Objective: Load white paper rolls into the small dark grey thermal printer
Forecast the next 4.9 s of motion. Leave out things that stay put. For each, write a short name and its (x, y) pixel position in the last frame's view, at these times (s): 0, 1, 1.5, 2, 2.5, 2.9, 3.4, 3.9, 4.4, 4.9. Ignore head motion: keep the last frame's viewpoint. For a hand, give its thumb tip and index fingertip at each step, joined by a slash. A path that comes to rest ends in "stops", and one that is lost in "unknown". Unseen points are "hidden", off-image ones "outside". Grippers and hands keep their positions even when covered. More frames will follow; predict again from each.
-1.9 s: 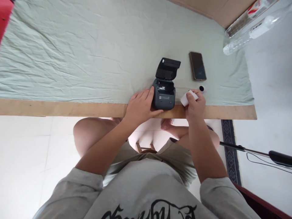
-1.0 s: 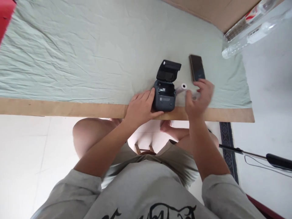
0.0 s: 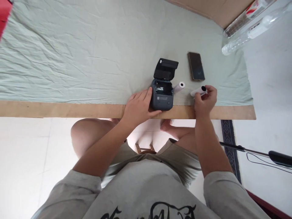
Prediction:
white paper roll with wide black core: (199, 91) (163, 87) (163, 90) (164, 92) stops
left hand: (159, 110)/(152, 88) (160, 111)/(151, 89) (158, 110)/(161, 96) (160, 110)/(160, 100) (159, 111)/(161, 94) (159, 111)/(159, 92) (160, 111)/(152, 87) stops
right hand: (196, 94)/(204, 87) (165, 88)/(162, 87) (165, 98)/(162, 101) (172, 77)/(176, 62) (173, 88)/(175, 105) (167, 89)/(175, 104) (170, 89)/(176, 103) (172, 91)/(177, 103) (171, 94)/(178, 101) (174, 80)/(176, 81)

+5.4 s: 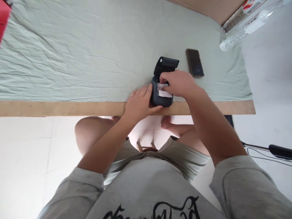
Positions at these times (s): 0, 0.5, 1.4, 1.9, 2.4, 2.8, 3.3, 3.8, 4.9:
white paper roll with narrow core: (179, 83) (179, 83) (179, 83) (179, 83) (180, 83) (180, 82) (168, 80) (164, 85) (165, 91)
white paper roll with wide black core: (163, 86) (205, 78) (197, 83) stops
left hand: (159, 106)/(151, 85) (160, 106)/(151, 85) (160, 106)/(151, 85) (160, 105)/(151, 85) (160, 105)/(151, 85) (160, 105)/(152, 85) (160, 106)/(151, 85) (160, 106)/(151, 85) (160, 106)/(161, 97)
right hand: (165, 88)/(161, 85) (199, 75)/(198, 71) (191, 86)/(197, 80) (181, 88)/(188, 74) (174, 87)/(181, 76) (177, 85)/(182, 79) (166, 86)/(165, 78) (166, 85)/(164, 85) (180, 69)/(179, 62)

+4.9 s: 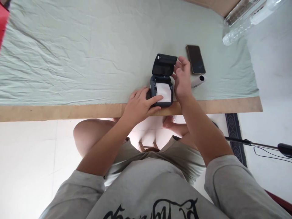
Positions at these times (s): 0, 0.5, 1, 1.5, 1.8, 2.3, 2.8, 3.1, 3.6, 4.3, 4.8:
left hand: (159, 107)/(160, 97) (160, 107)/(159, 92) (159, 109)/(157, 88) (159, 108)/(157, 88) (159, 108)/(157, 88) (159, 109)/(150, 84) stops
right hand: (179, 68)/(178, 60) (168, 81)/(168, 75) (165, 83)/(163, 76) (165, 84)/(162, 79) (166, 84)/(162, 78) (174, 80)/(166, 76) (174, 79)/(166, 76) (173, 80)/(166, 75) (167, 85)/(169, 75) (164, 87)/(157, 84) (166, 86)/(159, 79)

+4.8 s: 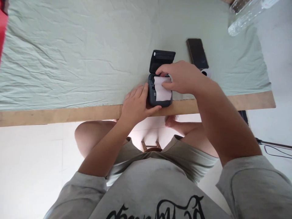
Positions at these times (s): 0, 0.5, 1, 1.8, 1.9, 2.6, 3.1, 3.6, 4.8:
white paper roll with narrow core: (162, 85) (193, 78) (180, 74) stops
white paper roll with wide black core: (204, 73) (204, 73) (204, 73) (200, 78) (201, 77) (164, 78) (159, 79) (159, 87) hidden
left hand: (159, 106)/(147, 84) (158, 105)/(147, 84) (158, 105)/(147, 85) (159, 105)/(147, 84) (158, 105)/(146, 85) (160, 106)/(148, 84) (159, 106)/(147, 85) (160, 107)/(155, 86) (158, 107)/(156, 86)
right hand: (164, 85)/(157, 77) (187, 74)/(191, 79) (176, 82)/(179, 68) (195, 79)/(196, 75) (194, 78)/(197, 72) (167, 82)/(161, 69) (165, 82)/(161, 81) (166, 92)/(164, 93) (164, 82)/(174, 97)

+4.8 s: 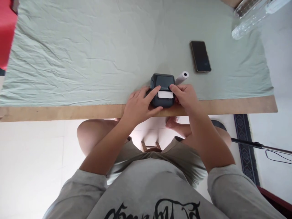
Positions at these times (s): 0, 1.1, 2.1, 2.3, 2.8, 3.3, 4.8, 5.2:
white paper roll with wide black core: hidden hidden hidden hidden hidden (164, 88) (211, 83) (207, 87)
left hand: (161, 108)/(158, 87) (161, 109)/(154, 84) (161, 108)/(152, 86) (161, 108)/(152, 85) (157, 99)/(151, 85) stops
right hand: (167, 83)/(177, 98) (173, 87)/(178, 98) (176, 83)/(175, 95) (177, 83)/(175, 95) (172, 89)/(180, 97) (175, 70)/(177, 75) (212, 81)/(205, 79) (194, 84)/(203, 90)

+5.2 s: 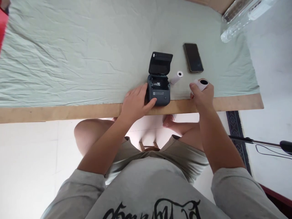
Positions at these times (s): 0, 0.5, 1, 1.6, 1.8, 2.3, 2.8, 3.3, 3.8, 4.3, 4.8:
white paper roll with wide black core: (200, 85) (193, 78) (194, 76) stops
left hand: (153, 98)/(147, 85) (153, 98)/(150, 82) (156, 104)/(148, 82) (140, 91)/(136, 84) (139, 90)/(137, 85) (141, 85)/(140, 93) (143, 81)/(141, 94) (145, 85)/(143, 95) (152, 90)/(148, 96) (153, 93)/(144, 102) (152, 93)/(144, 102)
right hand: (188, 83)/(196, 88) (188, 81)/(193, 73) (189, 82)/(198, 71) (172, 84)/(179, 70) (171, 83)/(179, 69) (170, 85)/(180, 69) (171, 85)/(180, 69) (171, 86)/(180, 70) (171, 83)/(178, 70) (171, 87)/(174, 73) (171, 84)/(176, 70)

